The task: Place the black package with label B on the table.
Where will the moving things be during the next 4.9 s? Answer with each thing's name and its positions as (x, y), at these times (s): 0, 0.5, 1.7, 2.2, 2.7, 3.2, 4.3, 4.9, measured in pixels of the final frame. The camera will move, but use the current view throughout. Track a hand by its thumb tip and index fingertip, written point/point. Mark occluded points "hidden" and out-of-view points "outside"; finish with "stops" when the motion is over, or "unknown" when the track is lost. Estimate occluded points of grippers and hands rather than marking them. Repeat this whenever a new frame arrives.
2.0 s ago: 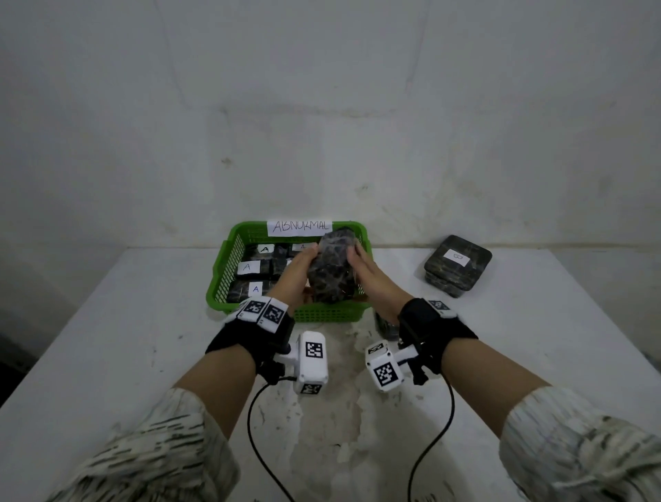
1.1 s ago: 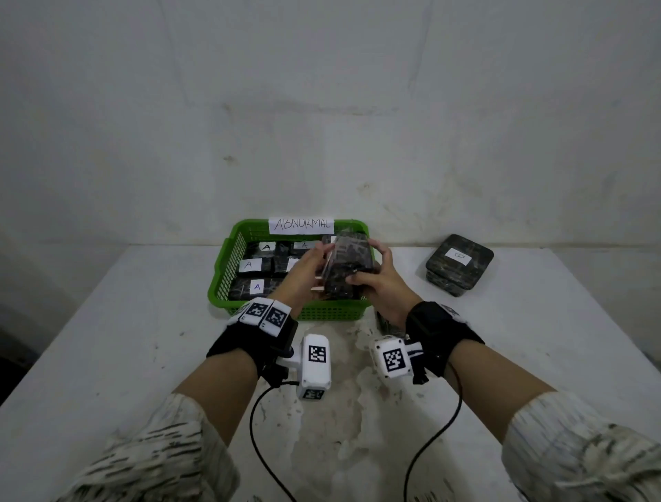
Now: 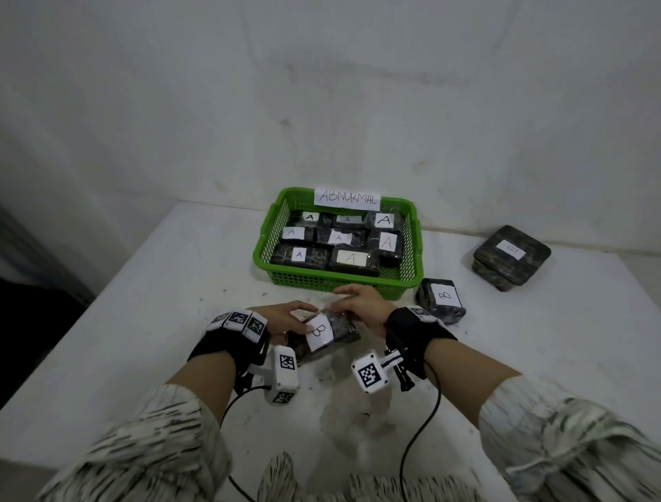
long black package with label B: (323, 334) (321, 323) (322, 295) (322, 295) hidden hidden hidden hidden
small black package with label B: (441, 300) (441, 300) (446, 295) (429, 305) (444, 257) (411, 259) (420, 241) (410, 237)
left hand: (313, 331)/(317, 316) (291, 327)/(304, 318) (401, 301)/(386, 273) (399, 302)/(384, 272) (410, 242)/(402, 241) (387, 242)/(382, 231) (393, 242)/(385, 213) (390, 239)/(377, 215)
right hand: (322, 311)/(329, 299) (329, 302)/(328, 310) (428, 293)/(448, 307) (431, 307)/(432, 308) (442, 267)/(440, 268) (414, 239)/(405, 251) (402, 249)/(409, 238) (394, 250)/(412, 225)

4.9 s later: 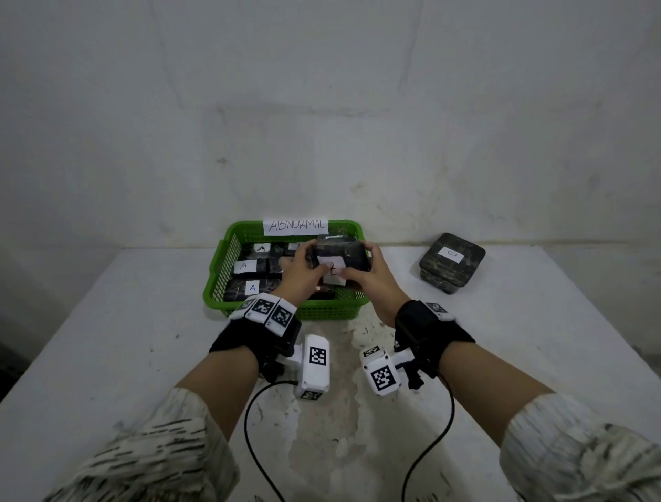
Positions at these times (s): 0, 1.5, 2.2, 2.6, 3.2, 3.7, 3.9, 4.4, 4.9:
small black package with label B: (338, 260) (342, 262) (337, 260) (336, 278) (339, 274) stops
left hand: (332, 261)/(319, 240) (337, 256)/(327, 237) (327, 265)/(313, 235) (336, 249)/(328, 253) (335, 257)/(332, 243) (331, 258)/(321, 242) (328, 270)/(318, 246) (334, 250)/(332, 247) (338, 254)/(332, 245)
right hand: (337, 271)/(351, 245) (341, 253)/(350, 243) (340, 263)/(366, 235) (348, 263)/(360, 236) (346, 250)/(346, 250) (335, 271)/(340, 252) (339, 262)/(343, 248) (344, 246)/(336, 235) (338, 258)/(337, 229)

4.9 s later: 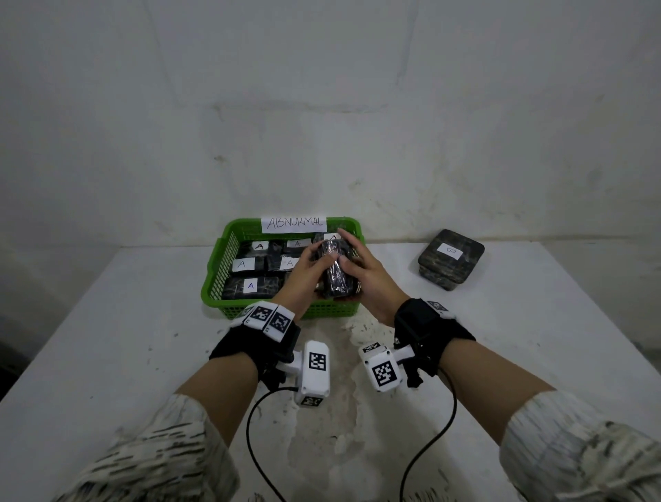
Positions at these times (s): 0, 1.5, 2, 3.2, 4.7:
small black package with label B: (338, 269) (351, 278) (341, 275) (341, 272) (348, 281)
left hand: (336, 252)/(331, 243) (339, 249)/(342, 235) (337, 257)/(337, 245) (341, 249)/(344, 261) (337, 253)/(343, 258)
right hand: (336, 256)/(335, 228) (346, 254)/(334, 268) (337, 272)/(330, 266) (335, 276)/(336, 257) (337, 284)/(343, 263)

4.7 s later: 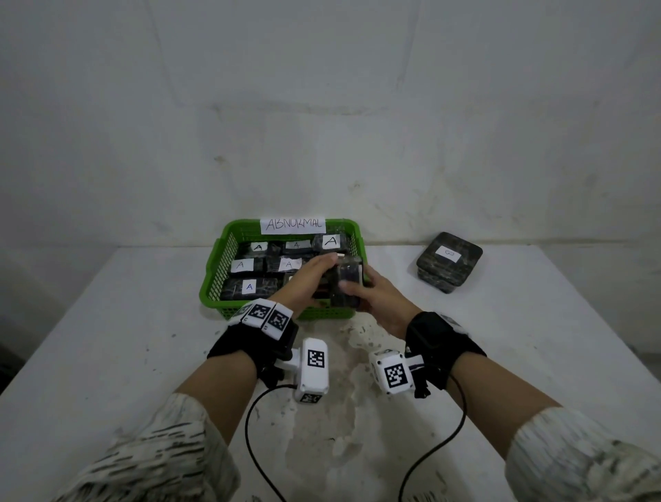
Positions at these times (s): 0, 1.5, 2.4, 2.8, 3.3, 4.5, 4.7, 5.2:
small black package with label B: (347, 282) (299, 330) (309, 328) stops
large black package with label B: (448, 261) (448, 261) (454, 251) (448, 254) (420, 247) (357, 287) (356, 285) (360, 275)
left hand: (336, 254)/(343, 259) (289, 322)/(278, 294) (377, 267)/(356, 252) (367, 283)/(353, 252) (376, 261)/(356, 250) (333, 235)/(333, 235) (343, 233)/(333, 235) (349, 253)/(341, 246)
right hand: (336, 284)/(342, 263) (307, 329)/(303, 336) (444, 268)/(474, 262) (444, 265)/(462, 281) (423, 273)/(423, 264) (368, 243)/(357, 251) (367, 241)/(358, 251) (361, 247)/(360, 247)

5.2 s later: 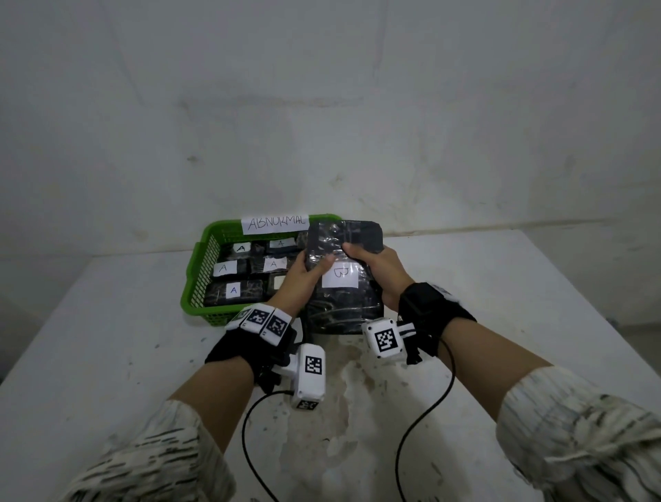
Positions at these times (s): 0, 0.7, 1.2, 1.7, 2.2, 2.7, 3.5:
large black package with label B: (344, 275) (333, 252) (338, 249) (328, 246) (328, 265) (341, 288) (338, 277)
left hand: (332, 252)/(324, 245) (324, 252)/(320, 244) (323, 263)/(317, 256) (322, 269)/(294, 239) (328, 247)/(312, 235) (326, 240)/(314, 245) (330, 260)/(312, 247)
right hand: (344, 245)/(344, 244) (336, 260)/(334, 256) (333, 280)/(329, 261) (339, 283)/(343, 254) (349, 256)/(348, 257) (350, 243)/(355, 248) (339, 254)/(348, 256)

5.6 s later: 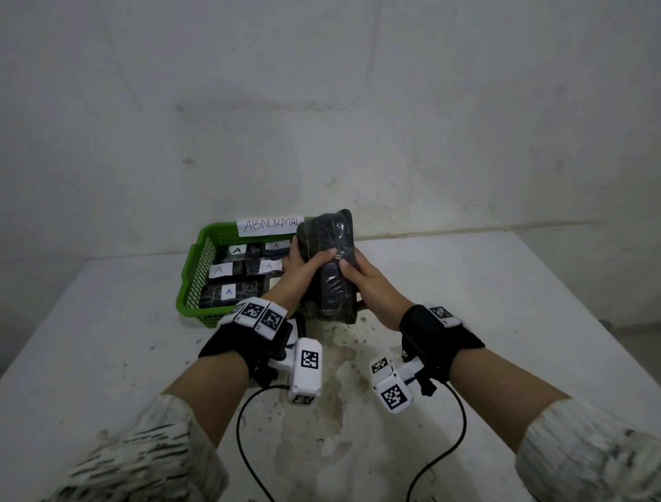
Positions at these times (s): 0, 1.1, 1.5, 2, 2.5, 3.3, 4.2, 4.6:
large black package with label B: (328, 266) (341, 279) (349, 284) (345, 278) (338, 276) (342, 270) (331, 253) (325, 258)
right hand: (346, 262)/(337, 247) (376, 229)/(362, 234) (338, 231)/(376, 230) (341, 241)/(355, 236) (326, 261)/(343, 237) (336, 243)/(347, 231) (325, 270)/(328, 249) (334, 290)/(343, 244)

